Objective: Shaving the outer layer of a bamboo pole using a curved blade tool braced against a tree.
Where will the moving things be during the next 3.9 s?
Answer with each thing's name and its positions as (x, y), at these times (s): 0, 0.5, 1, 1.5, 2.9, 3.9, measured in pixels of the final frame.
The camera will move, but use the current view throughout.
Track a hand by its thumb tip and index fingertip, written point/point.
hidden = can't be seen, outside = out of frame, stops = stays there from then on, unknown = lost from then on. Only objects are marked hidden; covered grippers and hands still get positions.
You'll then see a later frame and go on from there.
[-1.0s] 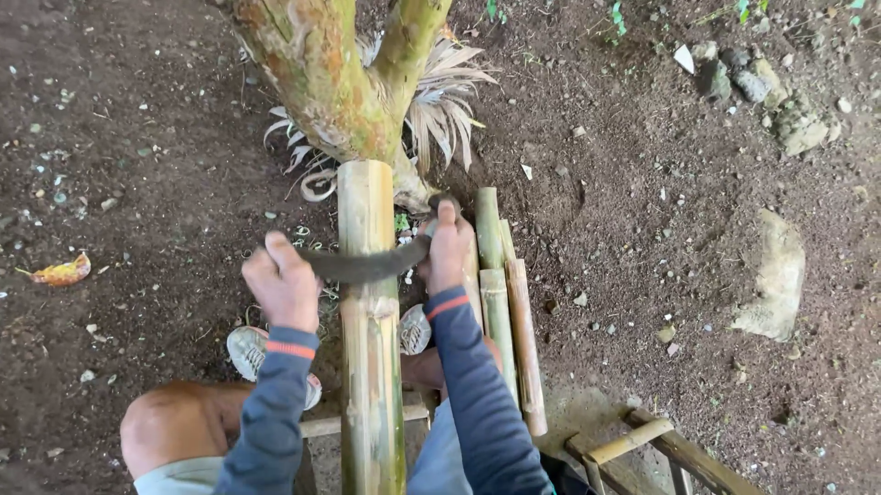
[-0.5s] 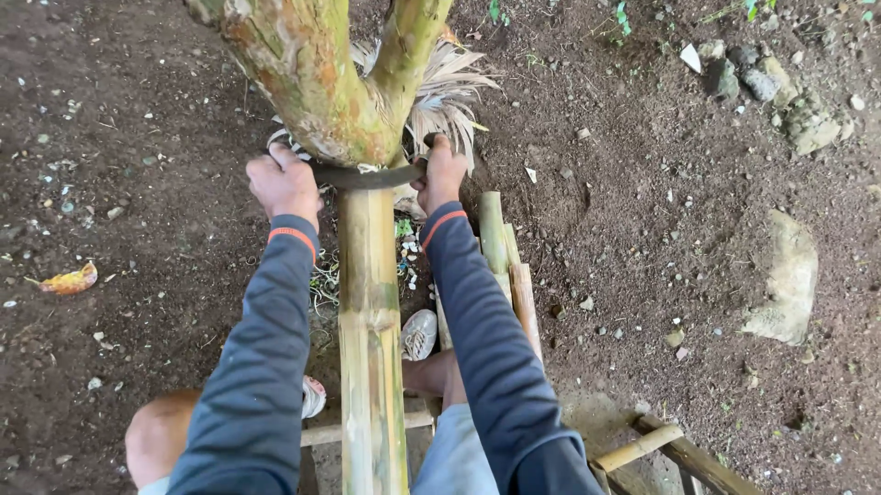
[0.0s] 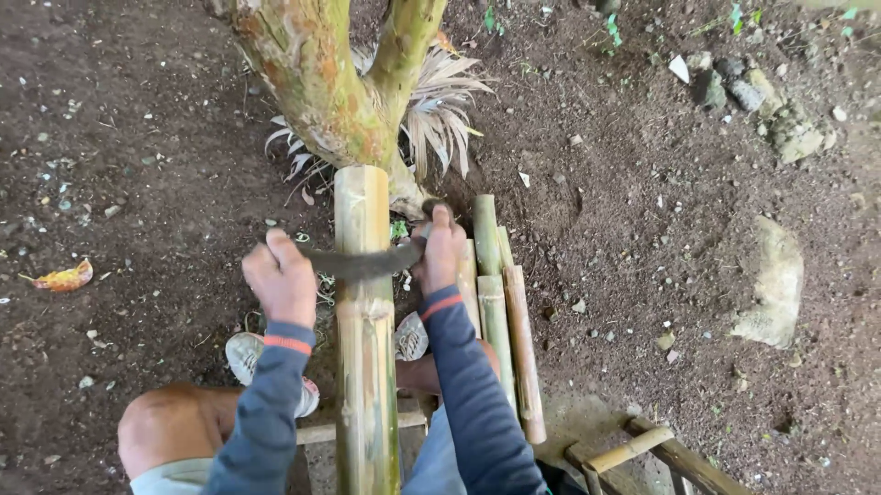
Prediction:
curved dark blade tool: (361, 265) (363, 287) (367, 222) (360, 239) (358, 247) (361, 175)
left hand: (275, 227)/(295, 261) (270, 254)/(293, 283) (279, 185)/(296, 214) (267, 208)/(274, 223) (273, 214)/(289, 237) (278, 152)/(286, 165)
right hand: (442, 205)/(429, 210) (450, 221)/(436, 235) (453, 164)/(443, 177) (446, 173)/(441, 184) (445, 178)/(436, 190) (442, 123)/(439, 140)

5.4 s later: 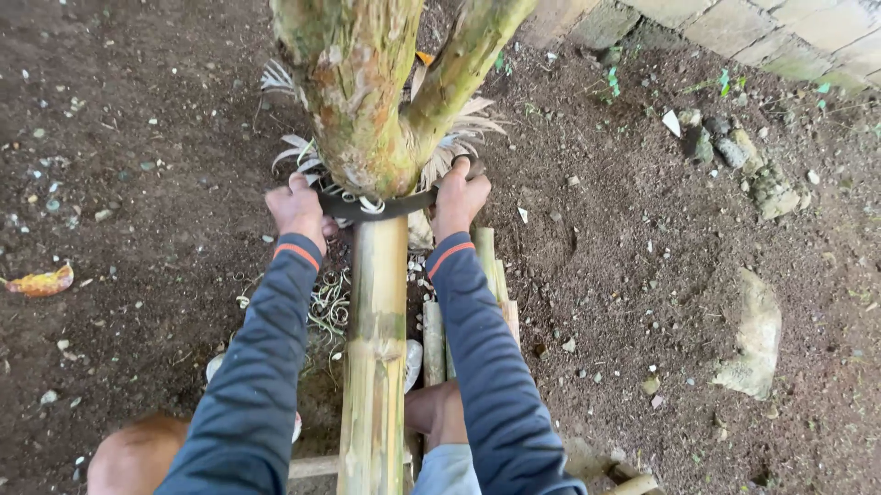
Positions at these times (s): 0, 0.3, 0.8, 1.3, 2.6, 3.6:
curved dark blade tool: (381, 209) (375, 236) (374, 299) (378, 221) (375, 294) (377, 201)
left hand: (296, 177)/(298, 191) (290, 201)/(297, 216) (290, 260)/(312, 296) (298, 176)/(306, 197) (295, 259)/(295, 272) (297, 170)/(299, 185)
right hand: (464, 156)/(457, 172) (460, 187)/(450, 198) (466, 238)/(455, 247) (467, 181)/(459, 192) (465, 231)/(463, 235) (461, 146)/(456, 161)

